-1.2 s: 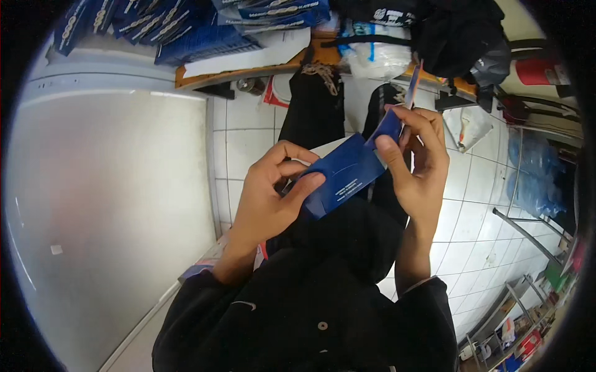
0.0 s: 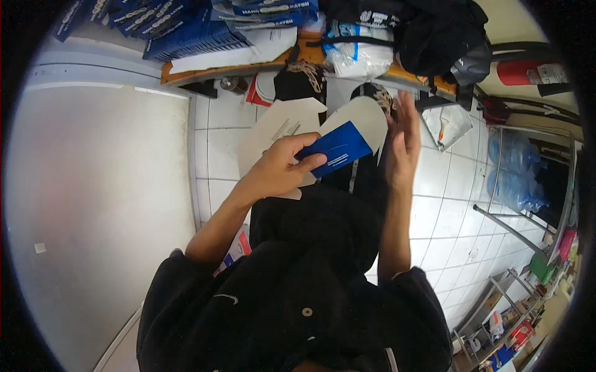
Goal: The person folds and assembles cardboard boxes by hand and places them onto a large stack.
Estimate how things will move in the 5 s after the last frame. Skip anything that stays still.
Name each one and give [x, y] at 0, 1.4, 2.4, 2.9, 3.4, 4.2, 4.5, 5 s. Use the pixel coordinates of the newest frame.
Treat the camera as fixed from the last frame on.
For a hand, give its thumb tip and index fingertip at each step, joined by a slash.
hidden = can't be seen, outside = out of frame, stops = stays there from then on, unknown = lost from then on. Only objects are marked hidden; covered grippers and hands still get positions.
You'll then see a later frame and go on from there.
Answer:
blue and orange cardboard food box: [321, 147] [336, 154] [334, 150] hidden hidden outside stops
left hand: [328, 165]/[331, 148] [338, 146]/[338, 120] [325, 179]/[338, 139] [250, 114]/[184, 74] [312, 170]/[310, 143] [314, 170]/[312, 143] [310, 169]/[308, 143] [272, 176]/[271, 141]
right hand: [387, 132]/[389, 100] [352, 166]/[352, 154] [355, 163]/[368, 139] [361, 125]/[390, 86] unknown

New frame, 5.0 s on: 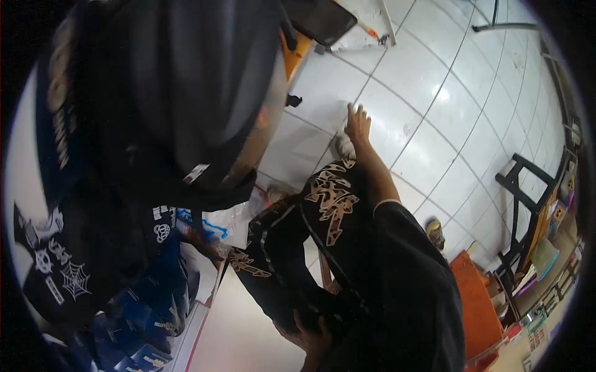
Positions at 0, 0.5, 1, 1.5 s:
small translucent white plastic cups: hidden [356, 122] [402, 142] hidden
left hand: [320, 320]/[292, 313] [324, 351]/[301, 338] [327, 363]/[306, 342] [418, 216]/[377, 187]
right hand: [342, 126]/[344, 104] [352, 126]/[371, 118] [395, 135]/[402, 133] unknown

